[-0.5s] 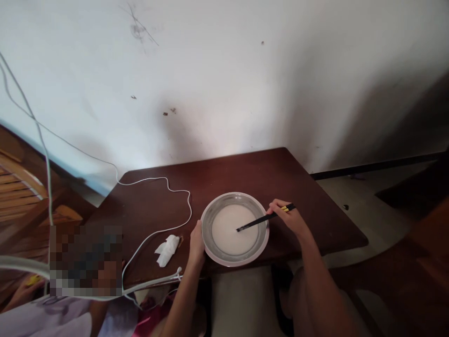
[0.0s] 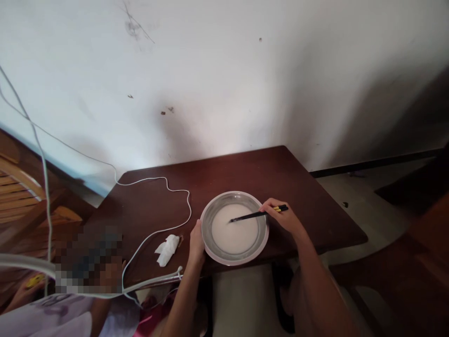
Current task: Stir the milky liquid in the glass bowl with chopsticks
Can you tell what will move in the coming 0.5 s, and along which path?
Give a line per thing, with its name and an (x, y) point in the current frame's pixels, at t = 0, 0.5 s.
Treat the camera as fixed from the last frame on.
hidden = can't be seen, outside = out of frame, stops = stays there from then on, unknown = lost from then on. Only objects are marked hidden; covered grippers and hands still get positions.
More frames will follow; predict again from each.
pair of black chopsticks: (259, 214) (269, 215)

